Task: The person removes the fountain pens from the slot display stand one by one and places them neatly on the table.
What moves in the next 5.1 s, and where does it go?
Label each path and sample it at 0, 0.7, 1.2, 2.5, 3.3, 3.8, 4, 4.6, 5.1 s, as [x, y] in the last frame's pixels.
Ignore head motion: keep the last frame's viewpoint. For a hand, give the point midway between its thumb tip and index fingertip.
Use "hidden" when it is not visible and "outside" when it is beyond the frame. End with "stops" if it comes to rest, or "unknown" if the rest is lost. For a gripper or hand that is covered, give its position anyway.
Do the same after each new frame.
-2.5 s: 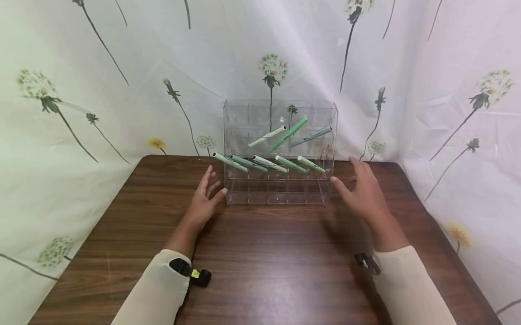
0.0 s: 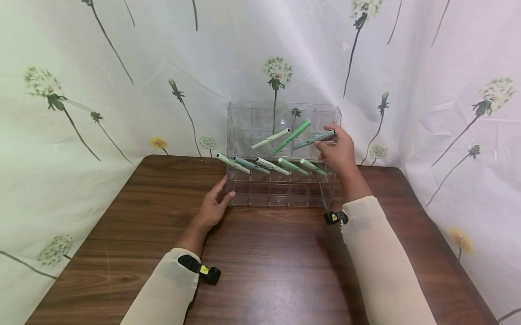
gray-blue fountain pen: [315, 140] [317, 136] [321, 134] [330, 154] [329, 199] [328, 216] [329, 221] [329, 230] [328, 237]
right hand: [309, 134] [314, 127] [313, 131] [318, 154] [326, 185] [319, 198] [318, 202] [318, 213] [316, 219]

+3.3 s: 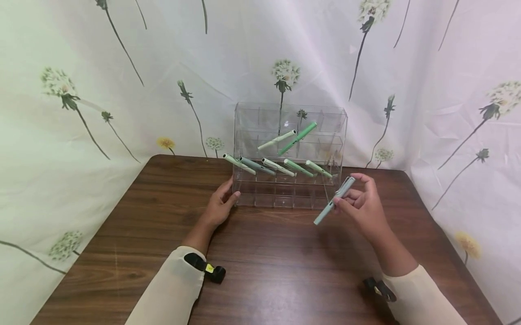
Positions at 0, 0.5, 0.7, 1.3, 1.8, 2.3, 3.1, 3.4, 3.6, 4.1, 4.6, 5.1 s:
gray-blue fountain pen: [335, 200] [334, 217] [334, 222] [334, 232] [333, 238] [335, 244] stops
right hand: [332, 187] [325, 199] [323, 204] [323, 215] [321, 221] [320, 227] [320, 228] [320, 227] [321, 227] [327, 217] [326, 184] [319, 146]

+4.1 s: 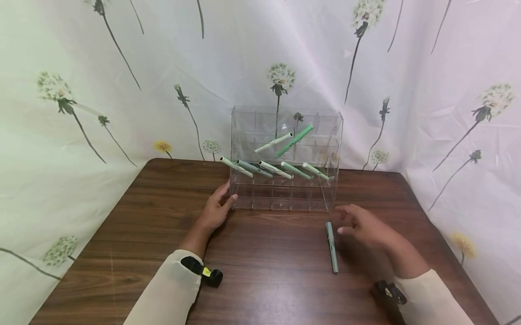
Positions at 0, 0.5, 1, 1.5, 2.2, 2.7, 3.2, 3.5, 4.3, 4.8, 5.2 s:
bright green fountain pen: [295, 142] [295, 142] [295, 142] [295, 142] [295, 142] [295, 142] [296, 141] [296, 140] [306, 129] [314, 128] [314, 130]
right hand: [324, 219] [323, 186] [315, 148] [306, 132] [299, 132] [298, 133] [296, 131] [297, 125] [302, 118] [320, 106] [313, 109]

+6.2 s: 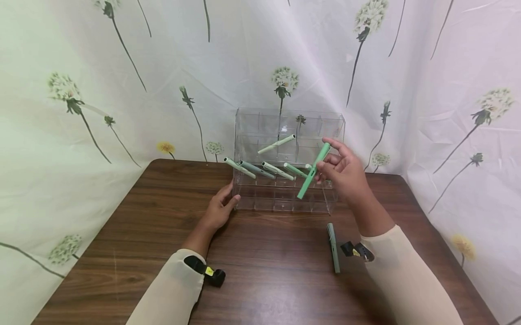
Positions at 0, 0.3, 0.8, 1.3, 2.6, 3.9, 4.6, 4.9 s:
bright green fountain pen: [313, 171] [320, 184] [323, 201] [323, 215] [330, 237] [328, 242] stops
right hand: [309, 150] [311, 161] [312, 179] [313, 192] [316, 216] [314, 222] stops

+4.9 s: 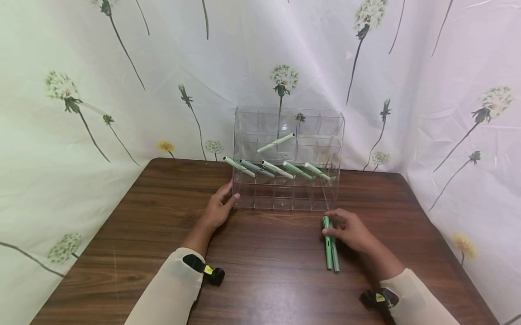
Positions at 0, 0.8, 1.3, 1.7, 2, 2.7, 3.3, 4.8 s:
right hand: [313, 222] [311, 225] [310, 226] [312, 225] [315, 220] [318, 206] [312, 173] [281, 134]

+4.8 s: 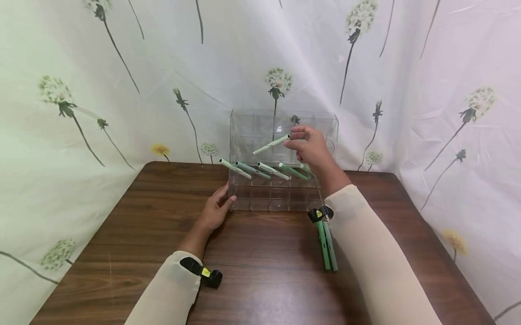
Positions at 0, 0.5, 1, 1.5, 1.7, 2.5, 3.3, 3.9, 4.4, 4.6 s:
pale mint fountain pen: [272, 144] [272, 144] [272, 144] [275, 143] [275, 141] [293, 129] [301, 151] [307, 168] [312, 188] [315, 196]
right hand: [276, 136] [269, 137] [266, 141] [267, 140] [269, 139] [291, 126] [306, 135] [306, 149] [305, 165] [307, 173]

